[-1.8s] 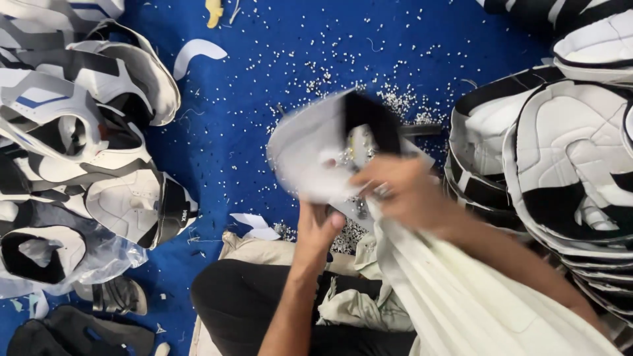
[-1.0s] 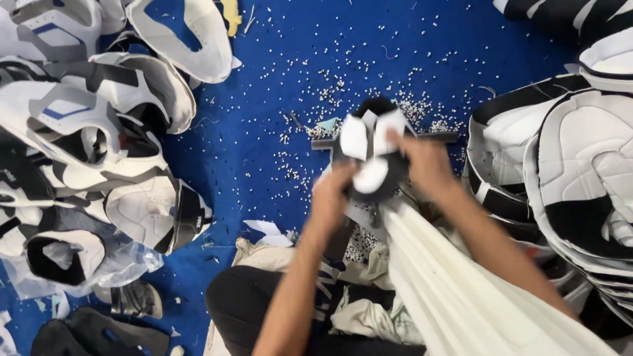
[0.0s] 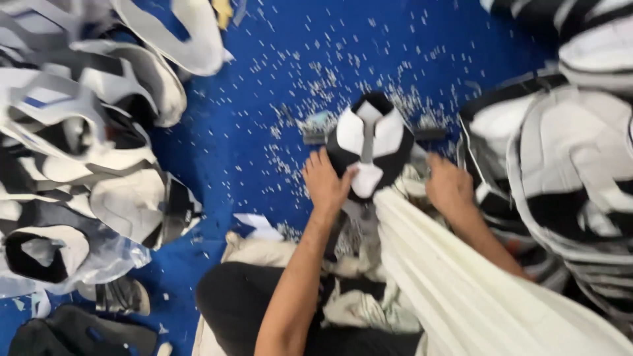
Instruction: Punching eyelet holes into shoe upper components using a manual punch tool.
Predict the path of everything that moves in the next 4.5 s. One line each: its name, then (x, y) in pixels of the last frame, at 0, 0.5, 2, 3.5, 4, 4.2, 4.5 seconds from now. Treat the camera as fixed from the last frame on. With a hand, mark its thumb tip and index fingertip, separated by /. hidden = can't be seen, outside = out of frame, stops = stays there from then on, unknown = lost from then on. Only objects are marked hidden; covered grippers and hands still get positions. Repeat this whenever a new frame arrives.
flat metal striking bar with wrapped handle: hidden hidden (342, 243) (357, 197) (357, 197) (347, 205) (361, 191)
small steel hole punch: hidden (435, 166) (380, 174) (387, 153) (394, 144) (395, 127) (388, 145)
black and white shoe upper: (369, 145) (380, 148) (387, 151) stops
left hand: (356, 167)/(321, 145) (366, 170)/(332, 145) (364, 245)/(348, 233) (364, 233)/(347, 224) (363, 234)/(348, 225) (367, 238)/(345, 229) (364, 226)/(350, 216)
right hand: (434, 172)/(430, 157) (439, 170)/(438, 163) (380, 173)/(370, 162) (394, 151)/(384, 147) (393, 143)/(381, 138) (392, 124)/(388, 129) (391, 138)/(384, 133)

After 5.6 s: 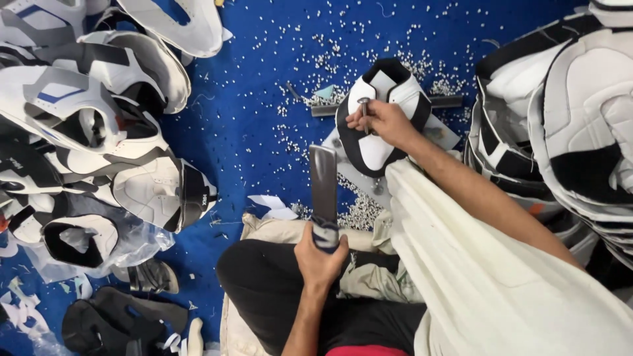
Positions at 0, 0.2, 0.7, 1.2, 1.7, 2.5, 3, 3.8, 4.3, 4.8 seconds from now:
flat metal striking bar with wrapped handle: (324, 201) (297, 205) (329, 175) (342, 162) (343, 160) (316, 173) (315, 159) (336, 216) stops
small steel hole punch: (365, 114) (365, 113) (373, 95) (367, 105) (361, 116) (371, 79) (372, 71) (421, 83) (436, 74) (499, 30)
black and white shoe upper: (384, 117) (384, 117) (384, 117) (384, 117) (384, 117) (384, 117) (384, 117) (384, 117) (279, 17) hidden
black and white shoe upper: (507, 74) (507, 74) (507, 74) (507, 74) (507, 74) (507, 74) (507, 74) (507, 74) (507, 74) (523, 26)
left hand: (344, 232)/(325, 227) (342, 239)/(313, 229) (347, 213)/(330, 207) (350, 202)/(332, 192) (349, 198)/(334, 188) (349, 201)/(323, 195) (345, 203)/(318, 193) (325, 210)/(301, 205) (284, 88)/(270, 88) (327, 203)/(324, 202)
right hand: (362, 116)/(358, 117) (363, 116)/(357, 117) (368, 98)/(363, 103) (361, 123)/(350, 119) (365, 113)/(354, 110) (368, 79)/(364, 84) (367, 67)/(365, 73) (416, 96)/(407, 86) (431, 83)/(416, 65) (495, 37)/(493, 32)

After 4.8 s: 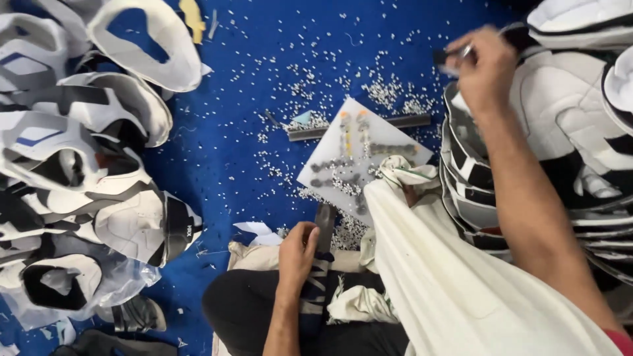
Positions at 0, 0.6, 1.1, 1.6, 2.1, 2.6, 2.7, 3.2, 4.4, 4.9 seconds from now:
flat metal striking bar with wrapped handle: (319, 247) (319, 247) (319, 247) (319, 247) (315, 250) (311, 252) (309, 248) (309, 233) (289, 250) (305, 243)
small steel hole punch: (463, 53) (363, 155) (386, 78) (383, 105) (380, 124) (359, 139) (360, 135) (357, 162) (362, 127) (364, 119)
black and white shoe upper: (485, 49) (313, 184) (337, 96) (346, 134) stops
left hand: (314, 229)/(312, 228) (316, 181)/(295, 157) (315, 98)/(321, 72) (343, 187)/(347, 166) (351, 218)/(347, 191) (329, 279)/(304, 249) (333, 280)/(308, 252) (349, 235)/(328, 222) (346, 222)/(326, 219) (348, 223)/(326, 217)
right hand: (461, 60)/(458, 55) (346, 177)/(345, 158) (367, 99)/(364, 67) (382, 174)/(368, 158) (376, 138)/(368, 134) (357, 141)/(353, 142) (358, 142)/(354, 144) (355, 161)/(343, 154) (361, 127)/(354, 128) (359, 120)/(354, 123)

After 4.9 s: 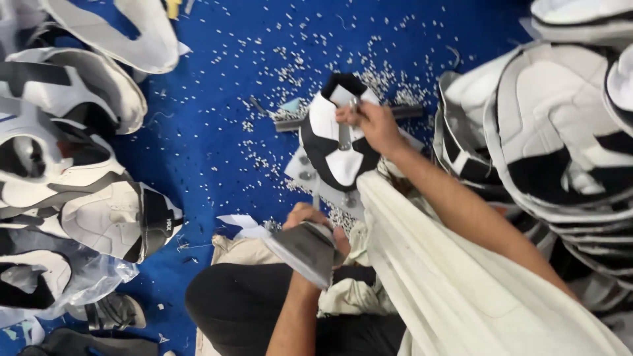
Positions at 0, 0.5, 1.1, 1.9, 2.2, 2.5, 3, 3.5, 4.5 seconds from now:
flat metal striking bar with wrapped handle: (305, 249) (280, 217) (279, 199) (266, 221) (257, 336) (292, 197) (313, 182) (313, 183) (306, 178)
small steel hole punch: (355, 110) (356, 100) (353, 96) (327, 122) (326, 126) (335, 111) (333, 121) (333, 119) (333, 104)
left hand: (341, 220)/(317, 214) (338, 240)/(303, 222) (328, 228)/(303, 220) (314, 253)/(290, 249) (308, 269)/(288, 259) (325, 230)/(306, 226) (331, 218)/(315, 215) (331, 215)/(314, 213) (327, 207)/(311, 202)
right hand: (349, 110)/(345, 113) (352, 99)/(349, 106) (352, 88)/(347, 95) (322, 130)/(320, 132) (330, 131)/(319, 134) (329, 119)/(324, 124) (332, 124)/(323, 123) (330, 124)/(324, 121) (332, 107)/(322, 105)

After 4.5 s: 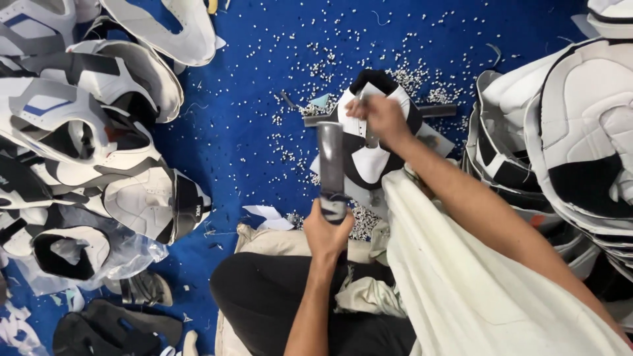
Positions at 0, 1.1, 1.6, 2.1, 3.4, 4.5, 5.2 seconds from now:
flat metal striking bar with wrapped handle: (331, 176) hidden (321, 252) (321, 252) (321, 252) (327, 227) (318, 203)
small steel hole punch: (363, 105) hidden hidden (402, 56) (534, 100) (382, 123) (382, 133)
black and white shoe upper: (374, 128) (381, 109) hidden hidden hidden hidden hidden
black and white shoe upper: (504, 104) (504, 104) (379, 79) (361, 86) (369, 121) (376, 121) (376, 121)
black and white shoe upper: hidden hidden hidden (434, 157) (454, 122) (449, 31) (449, 31)
left hand: (350, 205)/(335, 199) (362, 124)/(338, 118) (337, 171)/(316, 146) (331, 99)/(331, 79) (361, 176)/(372, 156) (338, 252)/(319, 217) (351, 246)/(309, 204)
right hand: (362, 107)/(351, 105) (480, 152)/(491, 133) (426, 173)/(413, 162) (386, 83)/(376, 51) (504, 102)/(495, 99) (377, 124)/(376, 126) (379, 135)/(376, 137)

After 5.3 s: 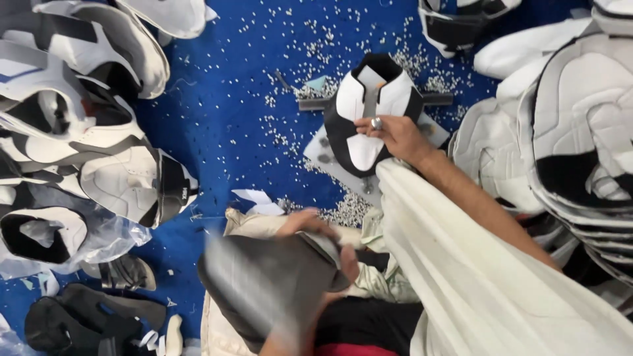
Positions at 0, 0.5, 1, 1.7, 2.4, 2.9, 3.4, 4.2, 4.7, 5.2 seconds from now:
flat metal striking bar with wrapped handle: (277, 282) (328, 178) (359, 159) (350, 161) (312, 211) (308, 179) (325, 165) (328, 173) (258, 331) (311, 189)
small steel hole punch: (376, 125) (380, 101) (384, 95) (390, 86) (386, 78) (390, 73) (418, 61) (350, 120) (351, 100) (359, 83)
left hand: (349, 240)/(312, 210) (353, 215)/(332, 213) (362, 204)/(344, 191) (364, 203)/(344, 198) (361, 204)/(338, 193) (359, 217)/(331, 205) (347, 203)/(332, 197) (341, 207)/(326, 200) (336, 266)/(296, 250) (345, 213)/(317, 205)
right hand: (371, 132)/(363, 127) (383, 95)/(375, 99) (377, 123)/(366, 114) (384, 95)/(377, 98) (383, 77)/(377, 82) (391, 63)/(385, 69) (405, 66)/(400, 67) (356, 125)/(341, 116) (349, 107)/(346, 108) (355, 85)/(351, 86)

